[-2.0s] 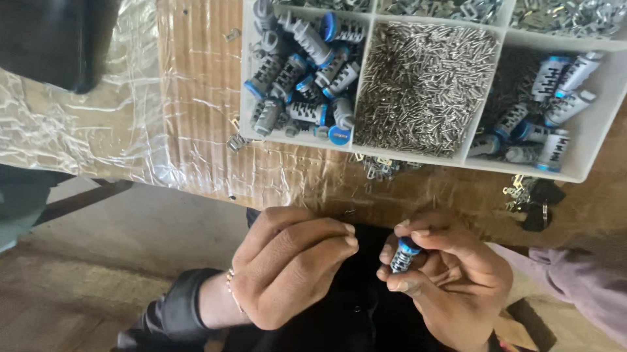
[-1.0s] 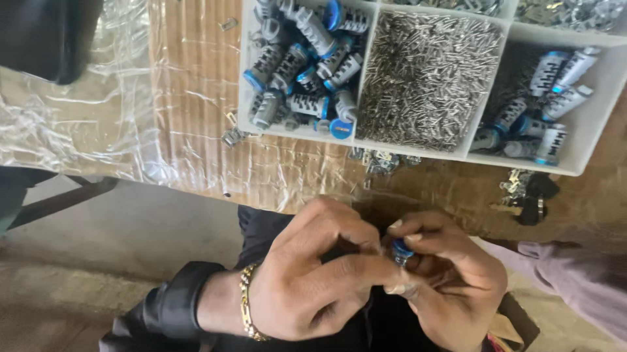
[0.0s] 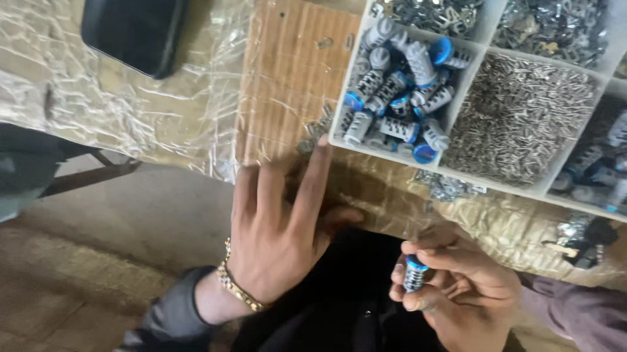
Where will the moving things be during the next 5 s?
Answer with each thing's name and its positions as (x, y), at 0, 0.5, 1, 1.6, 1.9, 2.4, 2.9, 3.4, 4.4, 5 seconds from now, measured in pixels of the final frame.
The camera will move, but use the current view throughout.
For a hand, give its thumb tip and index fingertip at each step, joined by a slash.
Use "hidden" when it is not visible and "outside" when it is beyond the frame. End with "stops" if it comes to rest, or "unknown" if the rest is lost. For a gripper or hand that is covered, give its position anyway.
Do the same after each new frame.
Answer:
grey lock cylinder with blue cap: (414, 273) (457, 297) (464, 291) (508, 330) (499, 316) (454, 290) (409, 283) (423, 279) (435, 280) (472, 313)
left hand: (338, 211)/(322, 164) (330, 199)/(324, 205) (455, 298)/(479, 303) (514, 243)/(558, 206) (469, 270)/(496, 233) (446, 302)/(453, 294) (361, 244)/(345, 194) (347, 228)/(319, 155) (428, 289)/(453, 286) (470, 323)/(496, 292)
right hand: (406, 297)/(425, 255) (442, 314)/(477, 280) (452, 310)/(472, 279) (492, 346)/(530, 325) (482, 333)/(516, 311) (449, 308)/(469, 282) (401, 301)/(415, 260) (416, 305)/(435, 269) (431, 296)/(445, 270) (472, 342)/(487, 300)

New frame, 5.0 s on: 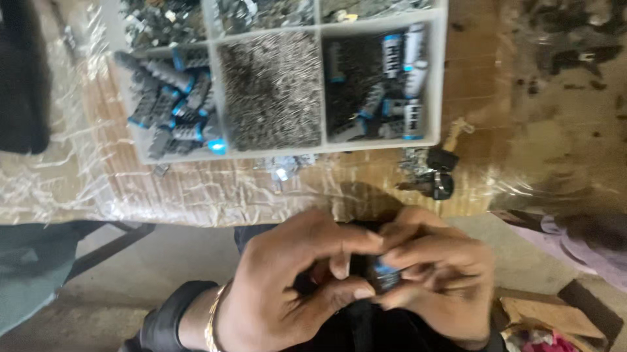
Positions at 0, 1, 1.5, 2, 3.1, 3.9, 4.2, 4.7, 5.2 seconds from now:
grey lock cylinder with blue cap: (385, 274) (352, 228) (340, 244) hidden hidden hidden hidden hidden hidden
black-headed keys on a ring: (441, 171) (255, 302) (304, 252) hidden hidden hidden hidden hidden hidden
grey lock cylinder with blue cap: (334, 63) hidden hidden hidden (378, 53) (341, 53) (325, 69) (328, 91) (321, 91)
left hand: (365, 284)/(371, 247) (254, 320)/(263, 292) (296, 252)/(291, 240) (349, 252)/(334, 202) (272, 98)/(261, 79) (282, 104)/(265, 88) (298, 110)/(272, 84) (289, 107)/(271, 83) (295, 114)/(282, 92)
right hand: (392, 303)/(395, 258) (369, 233)/(368, 217) (345, 251)/(346, 227) (365, 248)/(359, 232) (410, 73)/(410, 55) (399, 6)/(358, 20) (345, 80)/(349, 45) (344, 115)/(359, 63) (334, 117)/(352, 68)

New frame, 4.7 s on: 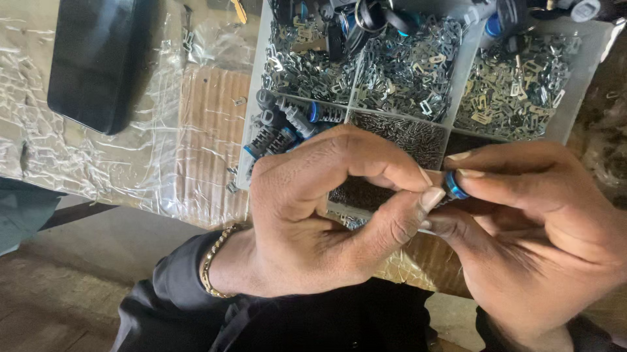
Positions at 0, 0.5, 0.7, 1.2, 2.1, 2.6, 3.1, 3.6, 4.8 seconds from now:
grey lock cylinder with blue cap: (449, 187) (442, 185) (448, 183) (457, 167) (444, 180) (450, 166) (447, 183) (455, 164) (442, 184)
left hand: (422, 198)/(413, 173) (414, 198)/(418, 183) (403, 197)/(398, 185) (388, 164)/(398, 138) (427, 186)/(419, 174) (396, 174)/(400, 163) (415, 196)/(402, 178) (396, 184)/(397, 161) (406, 199)/(383, 184)
right hand: (440, 199)/(475, 166) (428, 197)/(467, 169) (441, 196)/(478, 165) (440, 186)/(478, 141) (431, 187)/(467, 161) (442, 184)/(485, 146) (443, 192)/(486, 163) (446, 183)/(491, 143) (435, 191)/(470, 168)

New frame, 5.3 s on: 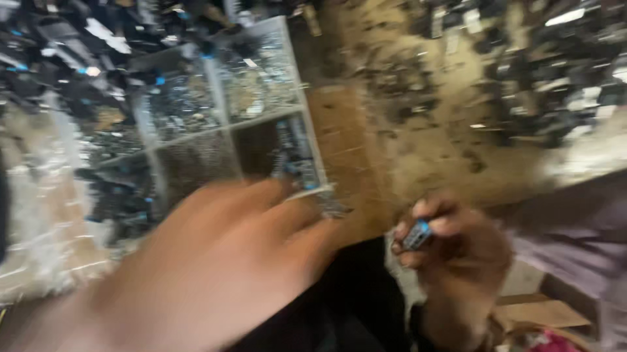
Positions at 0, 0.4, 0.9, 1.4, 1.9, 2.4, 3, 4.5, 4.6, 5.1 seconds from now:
grey lock cylinder with blue cap: (416, 235) (397, 278) (362, 247) (393, 194) (387, 259) (315, 306) (366, 280) (300, 285) (281, 283) (257, 289)
black-headed keys on a ring: hidden hidden hidden (369, 206) (382, 194) stops
left hand: (302, 253)/(325, 216) (460, 51)/(472, 38) (299, 215)/(314, 191) (326, 226)/(337, 205) (321, 262)/(328, 242) (230, 288)/(229, 274) (307, 258)/(315, 231) (261, 294)/(253, 285) (242, 301)/(232, 290) (196, 304)/(177, 300)
right hand: (400, 247)/(427, 221) (403, 287)/(402, 268) (353, 262)/(371, 236) (380, 213)/(408, 187) (378, 277)/(399, 249) (313, 327)/(316, 295) (359, 299)/(372, 267) (302, 301)/(303, 270) (285, 302)/(285, 270) (260, 313)/(259, 273)

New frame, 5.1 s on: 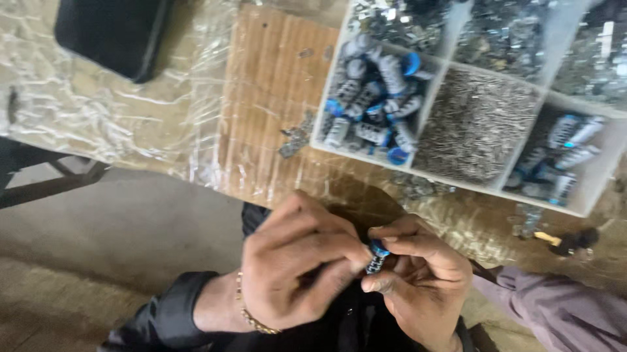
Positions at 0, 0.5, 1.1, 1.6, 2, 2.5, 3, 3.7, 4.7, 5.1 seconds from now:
grey lock cylinder with blue cap: (377, 257) (417, 265) (381, 267) (406, 273) (422, 266) (428, 269) (433, 273) (407, 271) (427, 277) (400, 286)
left hand: (350, 252)/(355, 244) (422, 270)/(429, 262) (334, 231)/(333, 203) (329, 223)/(317, 173) (328, 220)/(331, 222) (414, 303)/(430, 301) (360, 230)/(369, 224) (395, 274)/(394, 254) (447, 278)/(473, 276) (372, 285)/(371, 256)
right hand: (369, 280)/(389, 244) (413, 287)/(431, 253) (371, 290)/(386, 256) (396, 302)/(419, 270) (411, 286)/(437, 253) (404, 305)/(419, 284) (422, 290)/(448, 255) (401, 289)/(416, 259) (422, 297)/(435, 267) (401, 310)/(409, 276)

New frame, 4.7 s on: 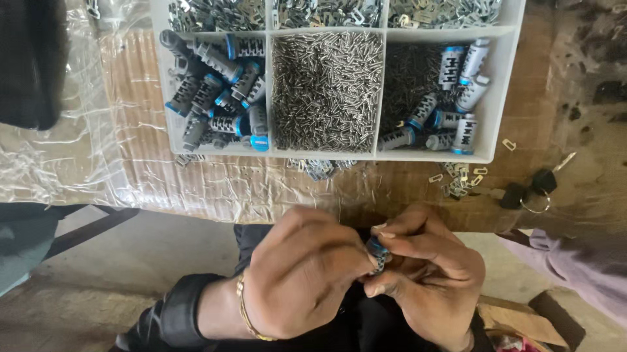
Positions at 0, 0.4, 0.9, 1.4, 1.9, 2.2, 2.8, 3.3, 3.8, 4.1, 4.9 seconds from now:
grey lock cylinder with blue cap: (377, 255) (335, 269) (331, 252) (318, 249) (325, 238) (346, 241) (351, 250) (359, 247) (367, 245) (347, 249) (371, 241)
left hand: (367, 254)/(373, 249) (304, 274)/(288, 245) (227, 225)/(218, 207) (237, 237)/(236, 219) (279, 264)/(258, 255) (311, 268)/(304, 251) (232, 233)/(235, 218) (233, 209)/(226, 207) (338, 272)/(347, 252) (317, 261)/(315, 234) (346, 264)/(340, 243)
right hand: (374, 277)/(384, 243) (339, 295)/(342, 257) (326, 278)/(333, 233) (319, 276)/(318, 232) (330, 260)/(338, 222) (346, 259)/(353, 222) (347, 277)/(354, 229) (355, 269)/(369, 225) (365, 267)/(375, 236) (340, 270)/(359, 241) (360, 252)/(386, 239)

